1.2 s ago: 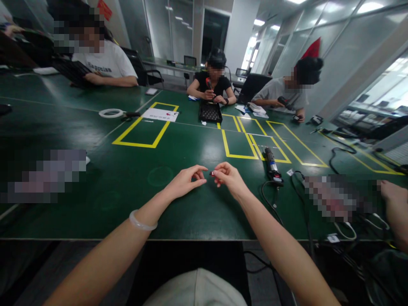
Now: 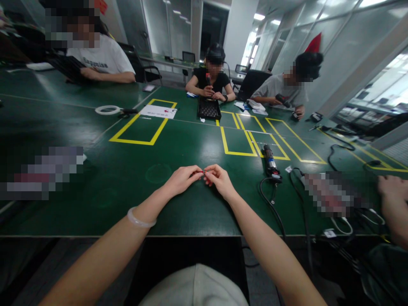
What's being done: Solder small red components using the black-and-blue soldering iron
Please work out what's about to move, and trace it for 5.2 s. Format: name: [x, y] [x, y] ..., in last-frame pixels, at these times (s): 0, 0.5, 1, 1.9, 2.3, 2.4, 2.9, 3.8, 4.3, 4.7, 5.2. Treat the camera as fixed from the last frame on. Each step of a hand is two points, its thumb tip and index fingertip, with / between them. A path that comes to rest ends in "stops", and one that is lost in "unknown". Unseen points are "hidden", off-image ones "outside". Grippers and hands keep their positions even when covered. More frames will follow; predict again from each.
black-and-blue corded soldering iron: [271, 164] [271, 164] [271, 164] [271, 164] [270, 164] [270, 164] [245, 166] [200, 172] stops
small red component: [204, 173] [204, 173] [204, 173] [204, 172] [202, 172] [203, 173] [204, 173] [202, 168] [207, 174] [209, 186] [205, 186]
left hand: [202, 174]/[204, 176] [202, 176]/[204, 174] [203, 177]/[206, 172] [202, 175]/[204, 172] [200, 175]/[203, 171] [200, 175]/[203, 172] [203, 175]/[205, 172] [201, 170]/[202, 167] [204, 177]/[206, 172] [202, 177]/[203, 175] [203, 177]/[204, 175]
right hand: [205, 174]/[205, 171] [205, 173]/[207, 171] [207, 172]/[205, 174] [229, 159]/[226, 157] [270, 162]/[278, 157] [268, 163]/[272, 160] [242, 167]/[246, 157] [208, 167]/[206, 168] [210, 172]/[213, 178] [210, 184]/[214, 190] [206, 185]/[214, 191]

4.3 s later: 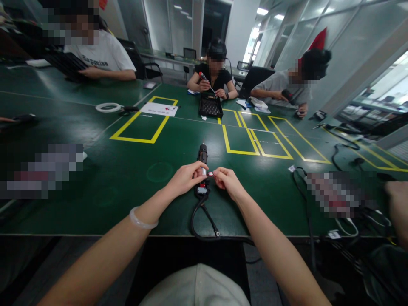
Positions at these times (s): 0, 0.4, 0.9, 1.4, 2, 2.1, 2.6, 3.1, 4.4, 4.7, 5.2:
black-and-blue corded soldering iron: [202, 171] [203, 170] [203, 171] [202, 171] [201, 169] [200, 170] [201, 168] [216, 167] [291, 167] stops
small red component: [210, 173] [211, 186] [208, 185] [208, 185] hidden hidden hidden hidden hidden hidden [257, 162]
left hand: [206, 177]/[208, 172] [204, 177]/[206, 175] [205, 176]/[206, 175] [205, 176]/[206, 175] [200, 166]/[202, 168] [198, 164]/[200, 166] [191, 159]/[195, 161] [193, 161]/[197, 163] [195, 164]/[198, 167] [195, 164]/[198, 167] [198, 167]/[200, 168]
right hand: [213, 172]/[216, 178] [212, 184]/[217, 190] [208, 184]/[216, 191] [211, 186]/[214, 189] [187, 198]/[199, 177] [184, 196]/[195, 175] [191, 188]/[192, 181] [210, 189]/[210, 180] [287, 173]/[287, 168] [296, 175]/[294, 174] [260, 160]/[260, 159]

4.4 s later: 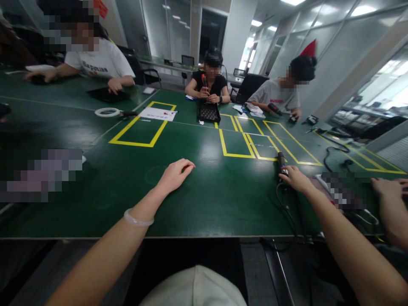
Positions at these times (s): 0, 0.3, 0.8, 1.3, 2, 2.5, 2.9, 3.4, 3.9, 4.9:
small red component: hidden hidden [251, 164] [203, 175] stops
left hand: [193, 167]/[196, 169] [193, 167]/[196, 169] [196, 169]/[197, 171] [204, 178]/[204, 176] [203, 177]/[204, 174] [203, 177]/[204, 175] [202, 178]/[205, 175] [204, 178]/[206, 175] [204, 177]/[205, 174] [203, 175]/[204, 173]
right hand: [281, 175]/[281, 170] [289, 177]/[287, 176] [253, 162]/[254, 161] [205, 175]/[206, 173] [205, 175]/[204, 173] [206, 174]/[205, 174] [203, 179]/[203, 174] [204, 176]/[201, 174] [206, 174]/[206, 173] [257, 160]/[256, 159]

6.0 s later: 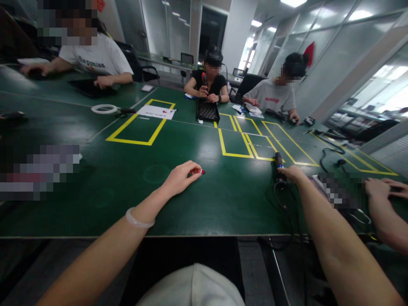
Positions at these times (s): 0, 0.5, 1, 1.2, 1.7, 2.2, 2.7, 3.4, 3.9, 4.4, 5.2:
black-and-blue corded soldering iron: [280, 170] [260, 171] [208, 178] [198, 184] [200, 182] [205, 187] [205, 187] [203, 184] [203, 184] [203, 184] [198, 178]
small red component: [201, 172] [202, 173] [201, 169] [198, 166] [200, 169] [207, 175] [210, 179] [220, 195] [212, 196] [210, 195] [201, 193]
left hand: [201, 174]/[203, 173] [201, 175]/[203, 174] [200, 172]/[202, 171] [198, 169]/[200, 168] [199, 172]/[201, 169] [205, 177]/[207, 175] [211, 182]/[209, 179] [204, 176]/[204, 171] [203, 177]/[205, 173] [203, 177]/[206, 172] [199, 173]/[204, 166]
right hand: [278, 170]/[284, 175] [258, 168]/[266, 174] [204, 179]/[215, 181] [192, 182]/[203, 184] [200, 178]/[208, 183] [209, 175]/[208, 177] [213, 176]/[211, 175] [221, 194]/[219, 191] [212, 196]/[216, 192] [210, 195]/[216, 191] [202, 196]/[204, 194]

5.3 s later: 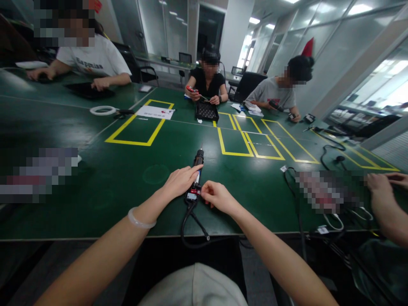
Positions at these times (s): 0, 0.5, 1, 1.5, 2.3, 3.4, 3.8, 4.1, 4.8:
black-and-blue corded soldering iron: [196, 177] [202, 177] [201, 176] [201, 176] [249, 170] [284, 173] [282, 173] [273, 173] [200, 175]
right hand: [202, 195]/[202, 195] [204, 198]/[213, 191] [200, 197]/[211, 185] [197, 197]/[210, 188] [247, 185]/[257, 182] [281, 174]/[288, 179] [279, 174]/[284, 166] [271, 173]/[273, 165] [197, 181]/[197, 170]

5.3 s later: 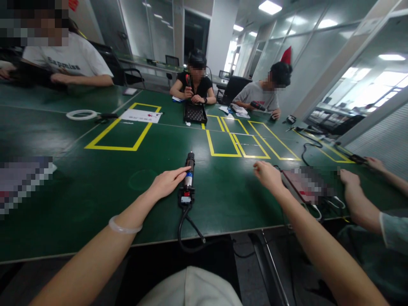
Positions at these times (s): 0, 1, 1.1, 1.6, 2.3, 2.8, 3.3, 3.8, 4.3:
small red component: hidden [219, 169] [203, 170] [190, 173] [193, 175] [192, 175] [191, 176] [192, 176] [198, 189]
left hand: [186, 175]/[190, 167] [185, 174]/[190, 167] [185, 174]/[191, 168] [190, 177]/[191, 170] [190, 175]/[191, 178] [193, 179]/[197, 171] [193, 180]/[190, 176] [193, 178]/[190, 175] [187, 176]/[191, 172]
right hand: [255, 170]/[253, 169] [223, 170]/[220, 166] [207, 171]/[206, 167] [193, 176]/[192, 172] [195, 171]/[194, 173] [193, 176]/[198, 173] [192, 177]/[194, 173] [193, 179]/[194, 173] [200, 192]/[200, 190]

